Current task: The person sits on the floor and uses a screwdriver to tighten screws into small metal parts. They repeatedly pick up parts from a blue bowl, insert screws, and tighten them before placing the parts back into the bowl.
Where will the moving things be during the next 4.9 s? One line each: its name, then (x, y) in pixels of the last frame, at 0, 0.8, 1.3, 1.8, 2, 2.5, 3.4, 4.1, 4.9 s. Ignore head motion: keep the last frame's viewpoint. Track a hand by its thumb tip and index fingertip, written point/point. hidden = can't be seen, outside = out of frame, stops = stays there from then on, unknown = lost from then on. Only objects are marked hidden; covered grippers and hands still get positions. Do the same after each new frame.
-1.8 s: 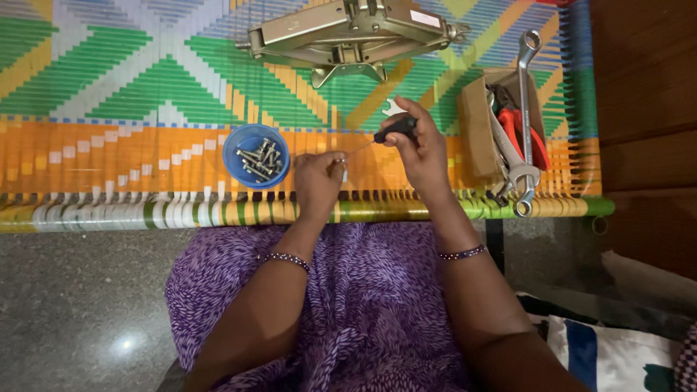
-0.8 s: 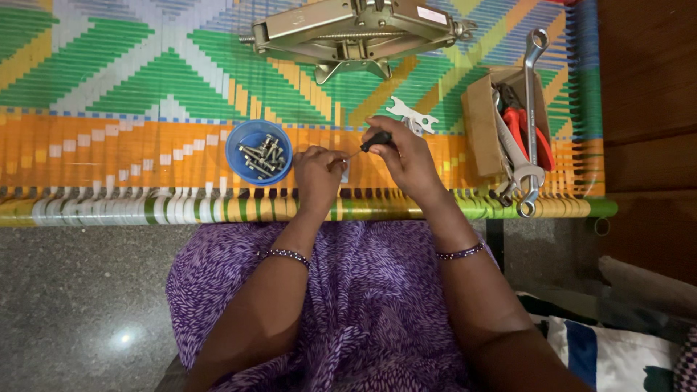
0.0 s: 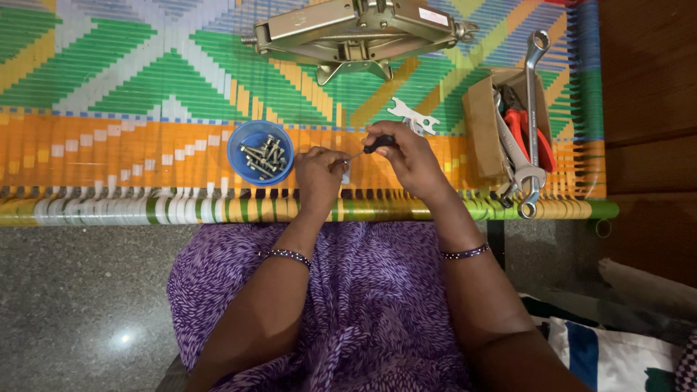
black-handled screwdriver: (372, 146) (371, 142) (373, 143) (371, 148) (373, 148) (419, 129) (410, 131) (408, 131) (408, 136)
small grey metal block with screw: (345, 173) (345, 173) (344, 167) (346, 170) (345, 168) (358, 162) (342, 152) stops
left hand: (346, 163)/(348, 158) (343, 163)/(349, 158) (345, 164)/(346, 160) (352, 174)/(340, 167) (348, 169)/(341, 160) (357, 161)/(357, 148) (330, 138)/(349, 129) (333, 139)/(350, 131) (336, 140)/(345, 125)
right hand: (378, 150)/(370, 128) (368, 146)/(371, 127) (358, 147)/(373, 134) (346, 157)/(370, 143) (351, 156)/(372, 141) (429, 120)/(438, 110) (412, 134)/(423, 120) (410, 133)/(426, 120) (399, 137)/(424, 126)

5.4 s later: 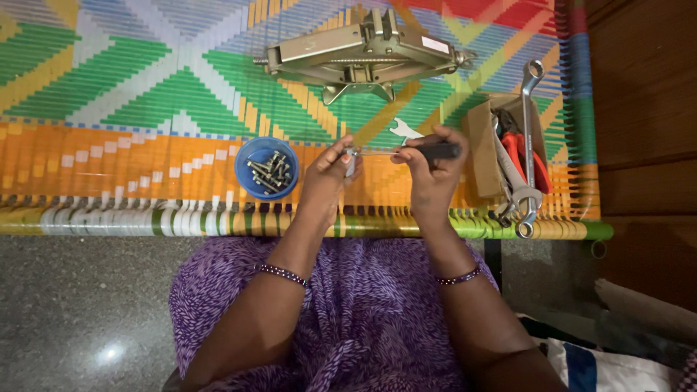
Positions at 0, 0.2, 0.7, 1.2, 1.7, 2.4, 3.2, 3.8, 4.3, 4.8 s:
black-handled screwdriver: (415, 154) (417, 150) (418, 144) (410, 148) (401, 143) (390, 144) (389, 144) (384, 148) stops
small grey metal block with screw: (351, 163) (354, 161) (350, 157) (340, 153) (336, 149) (325, 141) (324, 142) (322, 141) (321, 143) (325, 146)
left hand: (347, 156)/(350, 139) (349, 155)/(354, 140) (344, 151)/(350, 139) (337, 148)/(342, 134) (332, 142)/(339, 128) (324, 135)/(328, 119) (325, 135)/(329, 121) (317, 135)/(324, 121) (318, 135)/(325, 123) (325, 138)/(331, 125)
right hand: (408, 148)/(436, 129) (415, 148)/(445, 120) (422, 141)/(453, 119) (421, 142)/(435, 153) (405, 146)/(424, 129) (396, 154)/(405, 140) (393, 153)/(407, 140) (390, 156)/(405, 145) (388, 163)/(404, 148) (404, 143)/(403, 144)

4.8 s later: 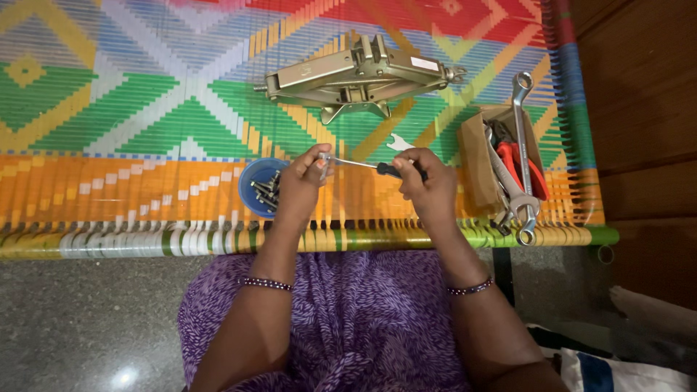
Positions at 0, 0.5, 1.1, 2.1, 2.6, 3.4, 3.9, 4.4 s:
black-handled screwdriver: (382, 168) (388, 152) (378, 162) (378, 161) (378, 161) (377, 161) (380, 168) (375, 166)
left hand: (323, 159)/(328, 147) (311, 155)/(323, 145) (310, 153)/(321, 142) (313, 155)/(321, 142) (315, 155)/(320, 141) (314, 156)/(320, 142) (321, 159)/(327, 146) (316, 158)/(323, 146)
right hand: (397, 161)/(397, 162) (405, 163)/(405, 149) (397, 170)/(391, 158) (394, 170)/(390, 156) (393, 168)/(390, 155) (387, 169)/(399, 155) (395, 171)/(398, 175) (383, 176)/(395, 162)

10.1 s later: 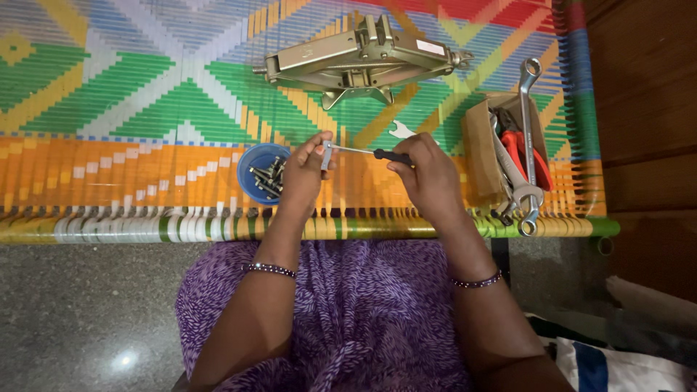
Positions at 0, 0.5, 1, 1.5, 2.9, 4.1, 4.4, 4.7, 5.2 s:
black-handled screwdriver: (379, 154) (380, 155) (384, 152) (381, 154) (394, 149) stops
left hand: (321, 146)/(328, 134) (323, 142)/(330, 133) (325, 145)/(331, 133) (325, 143)/(336, 137) (325, 140)/(338, 130) (334, 145)/(338, 126) (335, 146)/(338, 126) (330, 144)/(337, 125) (319, 139)/(328, 122)
right hand: (387, 164)/(399, 148) (385, 165)/(396, 150) (391, 157)/(404, 149) (389, 165)/(393, 154) (407, 154)/(415, 150) (398, 156)/(410, 141) (395, 156)/(408, 139) (393, 158)/(397, 142) (394, 158)/(399, 145)

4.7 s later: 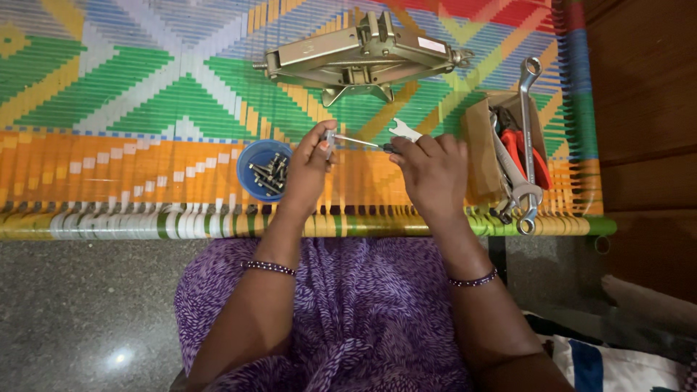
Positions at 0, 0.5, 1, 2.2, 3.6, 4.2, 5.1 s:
black-handled screwdriver: (388, 147) (390, 148) (387, 146) (374, 159) (430, 134) (439, 137) (411, 154)
small grey metal block with screw: (329, 144) (325, 144) (327, 145) (322, 147) (288, 142) (279, 167) (279, 167)
small grey metal bracket: hidden hidden hidden (408, 148) (408, 148) (408, 148) (393, 158)
left hand: (328, 142)/(335, 123) (317, 138)/(326, 120) (319, 137)/(329, 123) (318, 142)/(331, 134) (286, 141)/(285, 134) (251, 145)/(246, 128) (240, 157)/(252, 135)
right hand: (391, 156)/(395, 140) (392, 156)/(398, 143) (395, 155)/(393, 137) (374, 167)/(380, 154) (427, 140)/(428, 136) (437, 140)/(435, 140) (399, 162)/(404, 153)

